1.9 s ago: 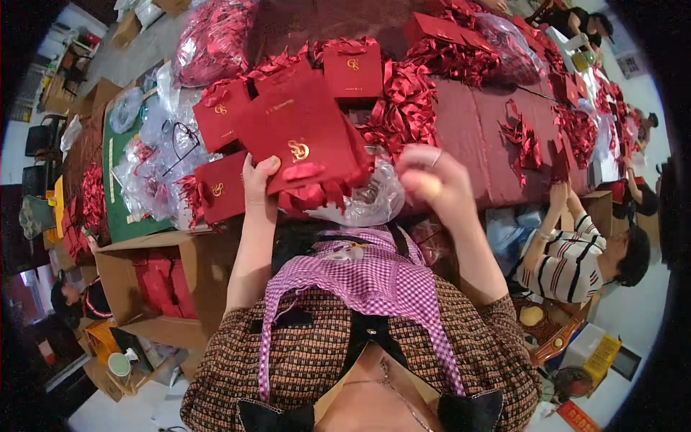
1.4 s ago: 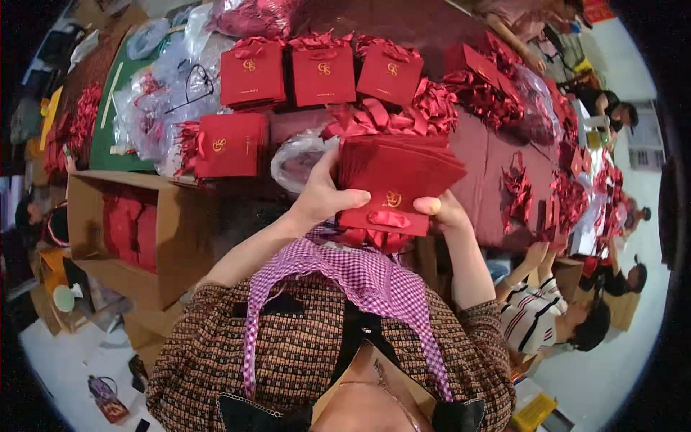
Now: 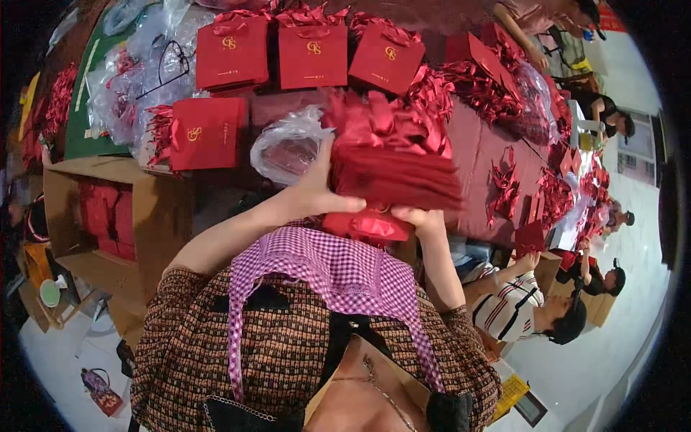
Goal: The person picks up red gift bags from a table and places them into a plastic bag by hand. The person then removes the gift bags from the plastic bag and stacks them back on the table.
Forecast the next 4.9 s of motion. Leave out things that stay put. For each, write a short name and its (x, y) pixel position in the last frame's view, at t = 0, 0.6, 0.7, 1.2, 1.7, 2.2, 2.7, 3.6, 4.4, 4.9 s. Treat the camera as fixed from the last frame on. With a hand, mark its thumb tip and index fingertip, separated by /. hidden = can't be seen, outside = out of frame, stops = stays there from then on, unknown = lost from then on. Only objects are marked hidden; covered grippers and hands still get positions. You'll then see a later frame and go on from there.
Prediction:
stack of red gift bags: (389, 178) (418, 182) (419, 176) (340, 166) (349, 163) (354, 154) (357, 151) (357, 135) (356, 134) (348, 145)
clear plastic bag: (289, 149) (326, 168) (323, 166) (291, 160) (297, 147) (295, 155) (298, 153) (306, 138) (299, 137) (292, 131)
left hand: (361, 206)/(341, 135) (310, 138)/(318, 109) (314, 129)/(313, 113) (328, 107)/(330, 112) (319, 100)/(321, 90) (301, 110)/(297, 111) (313, 107)/(306, 106) (302, 143)/(296, 146) (287, 152)/(284, 156) (272, 138)/(274, 137)
right hand: (424, 198)/(402, 169) (439, 208)/(417, 187) (442, 203)/(425, 182) (362, 167)/(361, 156) (361, 169)/(364, 150) (369, 159)/(364, 145) (366, 161)/(369, 140) (376, 146)/(362, 140) (372, 140)/(360, 135) (356, 160)/(350, 151)

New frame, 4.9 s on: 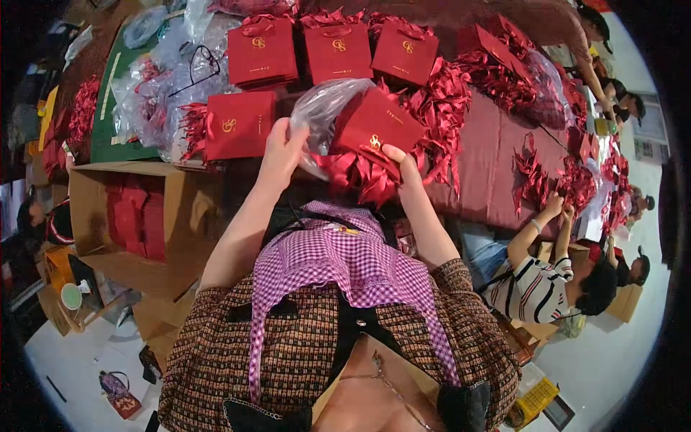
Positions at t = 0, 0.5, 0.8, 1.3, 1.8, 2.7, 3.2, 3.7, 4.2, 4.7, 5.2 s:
stack of red gift bags: (376, 135) (378, 133) (362, 138) (354, 135) (349, 131) (336, 134) (335, 137) (345, 144) (354, 153) (360, 157) (362, 156)
clear plastic bag: (324, 117) (325, 116) (318, 108) (311, 113) (307, 100) (305, 100) (298, 104) (384, 151) (394, 158) (396, 141) (391, 139)
left hand: (306, 125)/(306, 126) (314, 95)/(337, 109) (318, 91)/(329, 106) (299, 103)/(303, 107) (341, 134)/(312, 115) (337, 140)/(323, 120) (335, 141)/(314, 121) (338, 143)/(330, 95) (345, 153)/(348, 105) (349, 154)/(352, 113) (354, 146)/(355, 123)
right hand: (385, 148)/(378, 141) (394, 149)/(383, 139) (373, 146)/(373, 132) (364, 144)/(365, 131) (360, 142)/(362, 130) (364, 140)/(363, 132) (381, 143)/(384, 125) (392, 189)/(392, 177) (409, 128)/(411, 117) (417, 105)/(411, 91) (360, 147)/(356, 128)

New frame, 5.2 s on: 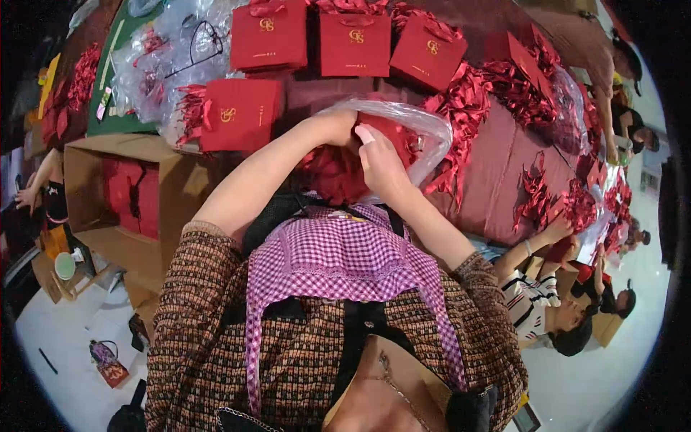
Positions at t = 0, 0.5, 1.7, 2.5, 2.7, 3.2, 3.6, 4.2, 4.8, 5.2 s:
stack of red gift bags: (365, 157) (355, 159) (346, 135) (324, 136) (321, 136) (338, 135) (340, 142) (341, 146) (347, 155) (360, 149)
clear plastic bag: (397, 146) (368, 144) (342, 134) (330, 128) (328, 129) (339, 137) (339, 137) (339, 137) (339, 137) (367, 143)
left hand: (357, 142)/(361, 117) (310, 115)/(303, 121) (308, 75)/(304, 72) (308, 137)/(309, 130) (321, 146)/(320, 130) (318, 151)/(311, 139) (318, 155)/(316, 145) (322, 155)/(305, 143) (348, 187)/(337, 128) (346, 182)/(347, 126)
right hand: (363, 150)/(361, 129) (369, 151)/(363, 130) (380, 152)/(378, 147) (355, 121)/(362, 109) (335, 137)/(337, 111) (338, 128)/(334, 90) (341, 140)/(337, 97) (345, 141)/(351, 105) (344, 142)/(347, 113) (394, 140)/(391, 123)

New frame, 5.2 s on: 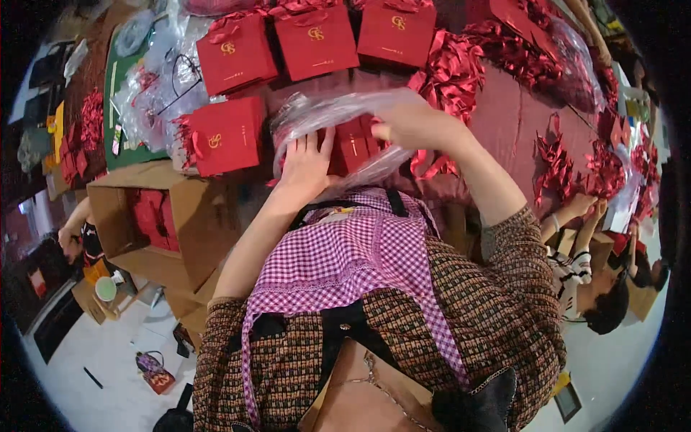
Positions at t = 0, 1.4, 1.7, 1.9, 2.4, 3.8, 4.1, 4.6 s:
pile of red ribbons: (445, 86) (445, 86) (453, 89) (465, 101) (460, 104) stops
right hand: (373, 131)/(370, 114) (390, 95)/(387, 86) (423, 111)/(421, 100) (463, 117)/(458, 108) (404, 25)/(411, 28) (413, 28)/(426, 34) (407, 31)/(418, 35) (430, 35)/(436, 37)

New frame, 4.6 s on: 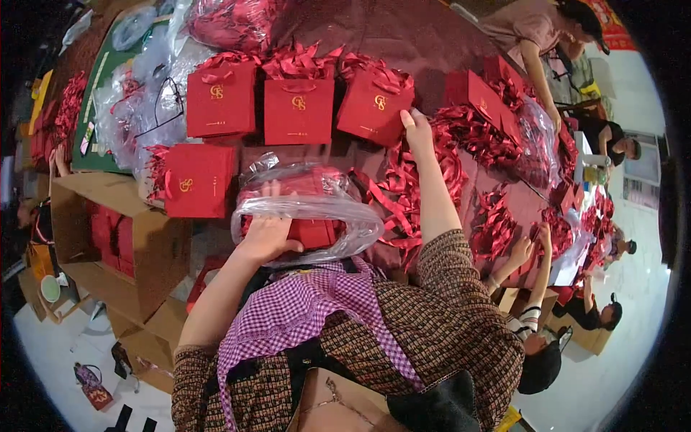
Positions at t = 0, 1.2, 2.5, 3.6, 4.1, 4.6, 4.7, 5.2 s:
stack of red gift bags: (376, 106) (382, 102) (368, 97) (378, 122) (432, 117) (433, 133) (437, 155) (361, 304)
right hand: (405, 112)/(410, 113) (407, 100)/(409, 108) (384, 90)/(382, 97) (381, 127)/(398, 105) (439, 151)/(423, 130) (448, 155)/(448, 145) (463, 172)/(451, 158) (406, 308)/(387, 296)

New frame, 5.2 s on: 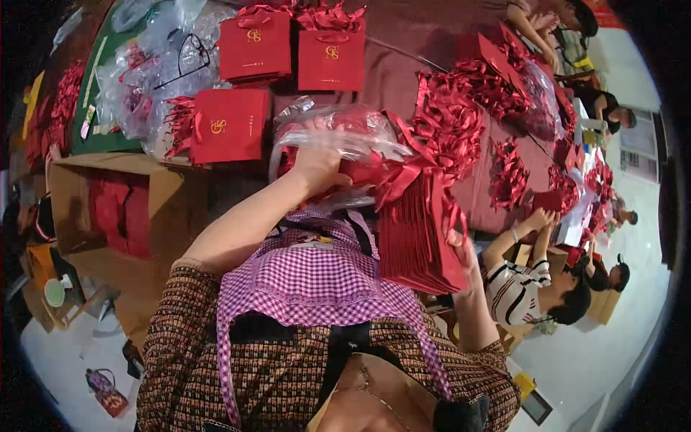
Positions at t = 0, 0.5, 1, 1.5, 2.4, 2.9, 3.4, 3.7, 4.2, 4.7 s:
clear plastic bag: (339, 151) (345, 152) (309, 128) (310, 120) (324, 115) (320, 112) (311, 109) stops
stack of red gift bags: (421, 229) (500, 216) (371, 179) (374, 170) (346, 172) (341, 169) (343, 165) (339, 163) (341, 159) (343, 153)
left hand: (347, 182)/(338, 125) (353, 180)/(342, 125) (352, 163)/(362, 143) (310, 156)/(320, 142) (337, 109)/(347, 111) (341, 157)/(322, 120) (347, 156)/(330, 114) (343, 152)/(328, 112) (319, 153)/(324, 124) (325, 191)/(333, 130)
right hand: (461, 232)/(441, 222) (505, 238)/(491, 216) (389, 188)/(371, 173) (391, 180)/(381, 165) (367, 180)/(354, 168) (354, 173)/(347, 165) (343, 176)/(344, 163) (346, 169)/(345, 158) stops

